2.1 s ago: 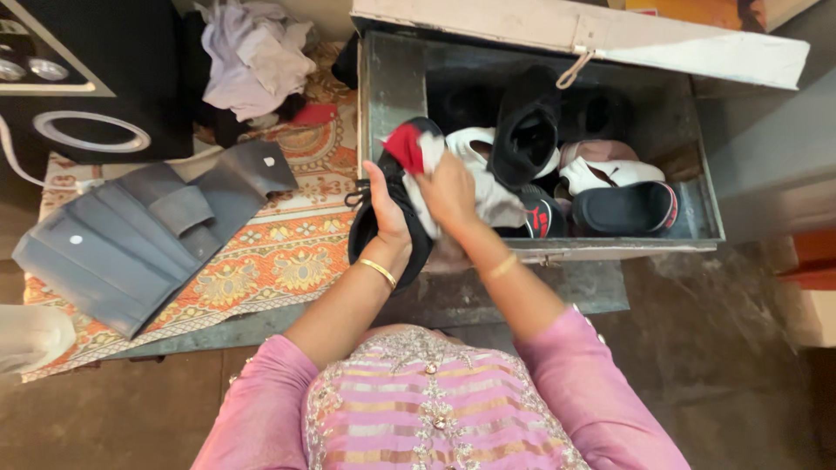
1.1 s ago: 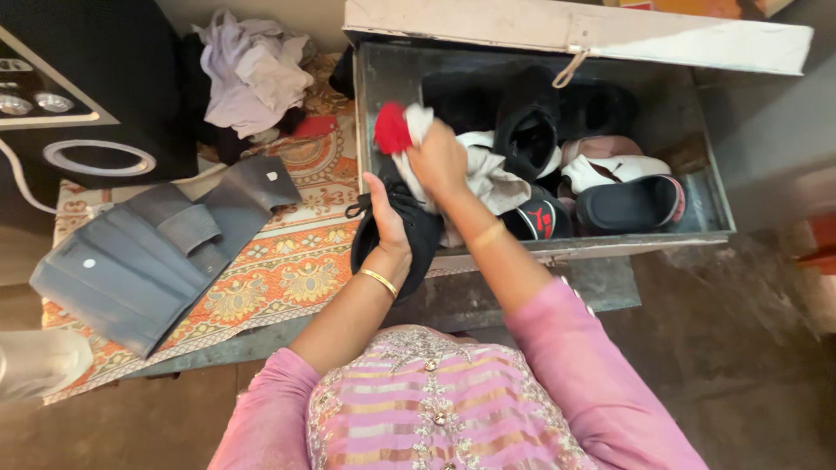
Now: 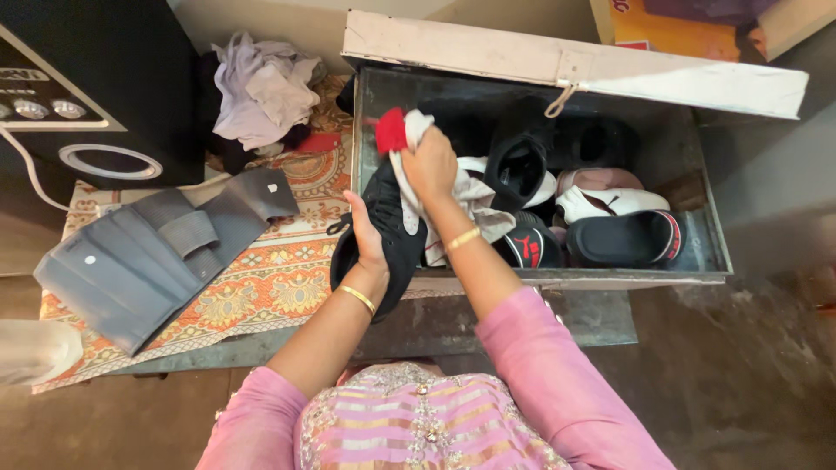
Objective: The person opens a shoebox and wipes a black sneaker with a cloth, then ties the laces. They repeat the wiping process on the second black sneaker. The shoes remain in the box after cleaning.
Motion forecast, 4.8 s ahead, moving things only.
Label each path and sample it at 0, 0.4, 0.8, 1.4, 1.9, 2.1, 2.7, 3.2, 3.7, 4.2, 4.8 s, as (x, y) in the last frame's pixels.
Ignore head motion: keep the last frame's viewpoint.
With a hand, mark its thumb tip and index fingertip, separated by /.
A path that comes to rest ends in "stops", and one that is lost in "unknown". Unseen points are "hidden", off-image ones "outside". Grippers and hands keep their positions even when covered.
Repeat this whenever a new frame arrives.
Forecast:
black lace-up sneaker: (384, 228) (397, 222) (399, 223) (393, 231) (398, 227) stops
white and red cloth: (435, 183) (491, 277) (520, 313) (508, 290) (495, 301) stops
left hand: (348, 194)/(397, 175) (345, 185)/(408, 169) (360, 172)/(396, 150) (345, 210)/(345, 198) (376, 202)/(373, 198) (378, 215)/(376, 208) (382, 205)/(376, 207) (386, 195)/(384, 186) (391, 164)/(380, 168) (382, 180)/(364, 178) (398, 205)/(388, 204)
right hand: (404, 145)/(424, 135) (430, 283)/(429, 255) (464, 319)/(457, 294) (493, 232)/(518, 202) (409, 213)/(412, 201) (420, 202)/(423, 201) (449, 162)/(444, 190) (588, 99)/(565, 120) (394, 203)/(404, 187) (417, 182)/(412, 185) (415, 192)/(412, 190)

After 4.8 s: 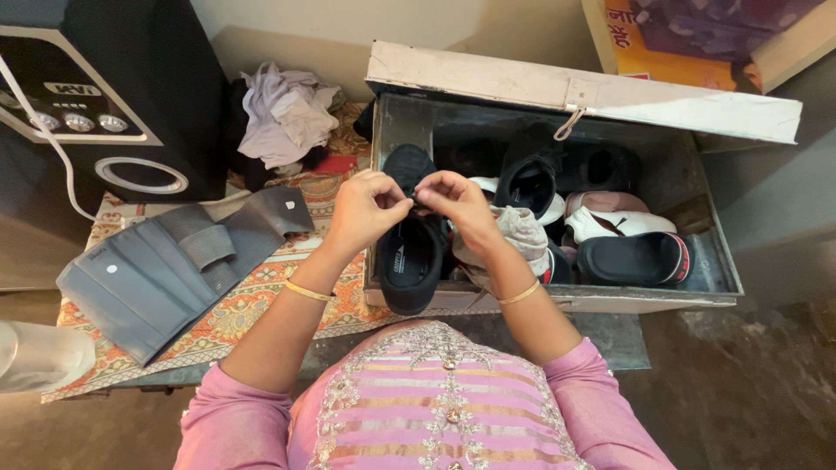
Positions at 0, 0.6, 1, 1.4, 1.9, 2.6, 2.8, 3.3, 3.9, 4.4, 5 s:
left hand: (407, 205)/(398, 204) (401, 202)/(395, 193) (403, 201)/(402, 193) (403, 208)/(395, 205) (397, 197)/(388, 200) (317, 146)/(316, 154) (376, 178)/(373, 170) (390, 173)/(387, 177) (304, 138)/(296, 132) (372, 157)/(382, 171) (368, 155)/(378, 173)
right hand: (423, 196)/(420, 194) (414, 202)/(417, 196) (418, 202)/(419, 198) (412, 212)/(416, 201) (405, 211)/(408, 202) (446, 168)/(441, 161) (427, 171)/(430, 151) (432, 196)/(434, 176) (431, 155)/(432, 173) (403, 161)/(410, 133) (415, 210)/(404, 201)

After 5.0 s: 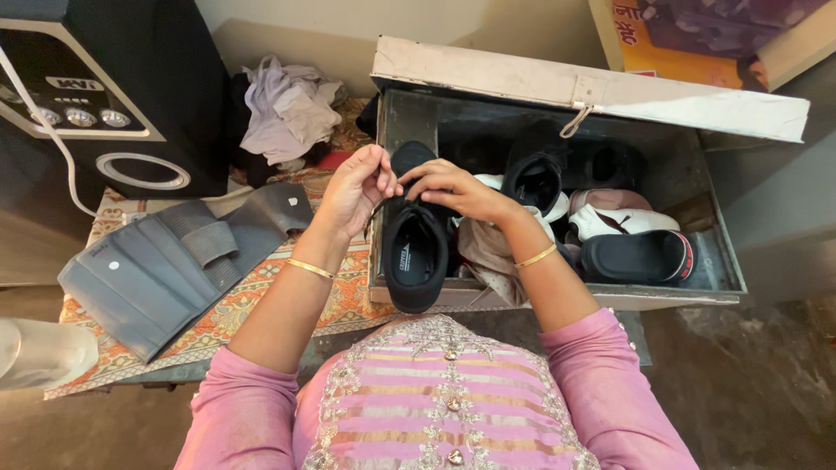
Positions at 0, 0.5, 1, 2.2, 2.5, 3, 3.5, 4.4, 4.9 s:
left hand: (373, 146)/(383, 165) (378, 158)/(385, 177) (422, 161)/(434, 176) (437, 190)/(430, 148) (416, 197)/(423, 183) (422, 186)/(424, 188) (357, 193)/(354, 182) (394, 183)/(394, 174) (428, 194)/(418, 151)
right hand: (421, 202)/(409, 194) (447, 202)/(456, 195) (465, 134)/(474, 148) (427, 179)/(424, 201) (438, 166)/(440, 183) (423, 197)/(430, 189) (481, 208)/(474, 214) (421, 192)/(423, 190) (428, 183)/(428, 183)

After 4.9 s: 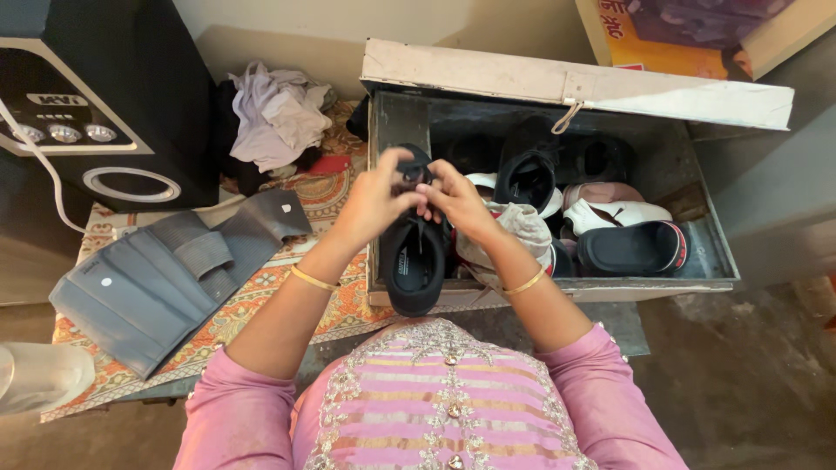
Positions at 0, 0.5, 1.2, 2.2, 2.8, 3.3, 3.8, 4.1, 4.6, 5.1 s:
black lace-up sneaker: (414, 230) (413, 230) (410, 227) (409, 223) (302, 218) (304, 266) (313, 269) stops
black lace-up sneaker: (528, 168) (528, 168) (528, 168) (528, 168) (528, 168) (528, 168) (532, 157) (528, 162) (415, 223) (417, 244)
white and red cloth: (513, 239) (513, 239) (513, 239) (513, 239) (513, 239) (513, 239) (568, 250) (642, 283) (511, 196) (440, 169)
left hand: (420, 197)/(408, 155) (416, 213)/(428, 192) (404, 197)/(407, 200) (411, 242)/(372, 210) (280, 250)/(268, 227) (300, 265)/(282, 247) (539, 206)/(544, 177) (554, 199)/(536, 198) (449, 278)/(419, 295) (445, 307)/(424, 316)
right hand: (420, 186)/(421, 186) (426, 178)/(431, 182) (423, 200)/(421, 191) (441, 223)/(444, 209) (346, 284)/(341, 256) (420, 249)/(433, 217) (601, 254)/(616, 252) (694, 287)/(693, 274) (533, 185)/(546, 156) (434, 155)/(451, 137)

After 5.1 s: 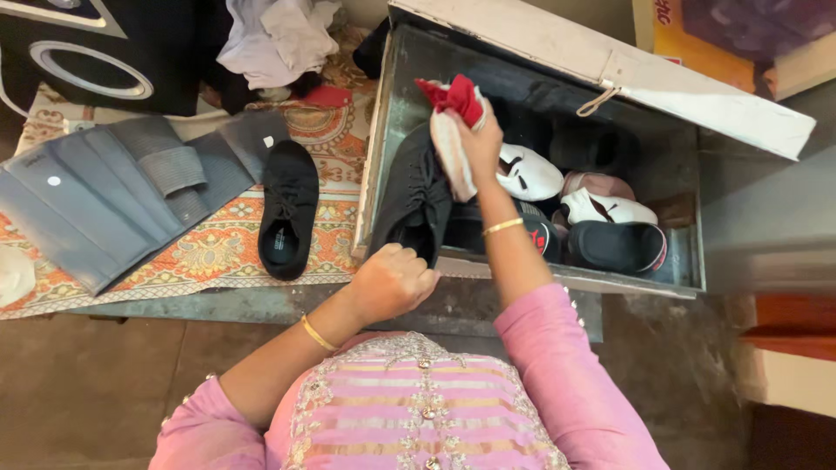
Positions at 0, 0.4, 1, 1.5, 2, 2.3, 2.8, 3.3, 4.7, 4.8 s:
black lace-up sneaker: (414, 205) (424, 224) (431, 200) (419, 216) (429, 179) (438, 154) (428, 165) (432, 155) (413, 157) (414, 159)
white and red cloth: (453, 128) (426, 152) (488, 110) (430, 140) (425, 104) (389, 150) (432, 86) (376, 163) (452, 92) (452, 102)
left hand: (439, 279)/(416, 285) (440, 294)/(431, 289) (434, 295)/(425, 292) (437, 296)/(427, 292) (433, 250)/(428, 248) (430, 245)/(422, 245) (426, 231)/(420, 232) (432, 229)/(424, 230) (424, 216)/(409, 213) (425, 219)/(404, 213)
right hand: (447, 109)/(469, 93) (402, 181)/(423, 134) (486, 89)/(516, 77) (401, 142)/(438, 107) (415, 116)/(426, 85) (394, 195)/(381, 169) (417, 105)/(428, 65) (375, 183)/(371, 159) (455, 72)/(482, 67) (453, 85)/(483, 78)

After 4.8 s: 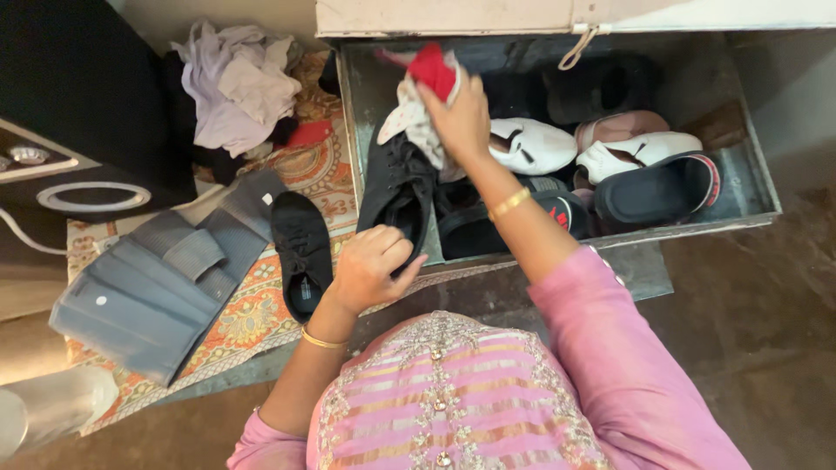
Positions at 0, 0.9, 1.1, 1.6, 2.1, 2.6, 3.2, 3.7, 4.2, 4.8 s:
black lace-up sneaker: (397, 187) (387, 174) (386, 184) (379, 181) (384, 165) (385, 159) (382, 164) (387, 158) (383, 153) (394, 163)
white and red cloth: (423, 102) (409, 82) (409, 111) (404, 127) (396, 78) (382, 166) (372, 84) (382, 157) (372, 75) (420, 182)
left hand: (423, 257)/(397, 260) (424, 257)/(398, 255) (426, 258)/(399, 258) (438, 279)/(398, 259) (430, 237)/(405, 249) (441, 260)/(408, 250) (430, 244)/(407, 248) (432, 262)/(405, 252) (425, 246)/(404, 242) (416, 252)/(410, 243)
right hand: (419, 83)/(451, 60) (412, 58)/(442, 47) (423, 114)/(443, 85) (422, 130)/(426, 106) (410, 84)/(430, 51) (416, 175)/(428, 130) (404, 88)/(418, 46) (405, 173)/(408, 147) (404, 64)/(427, 36) (437, 208)/(425, 198)

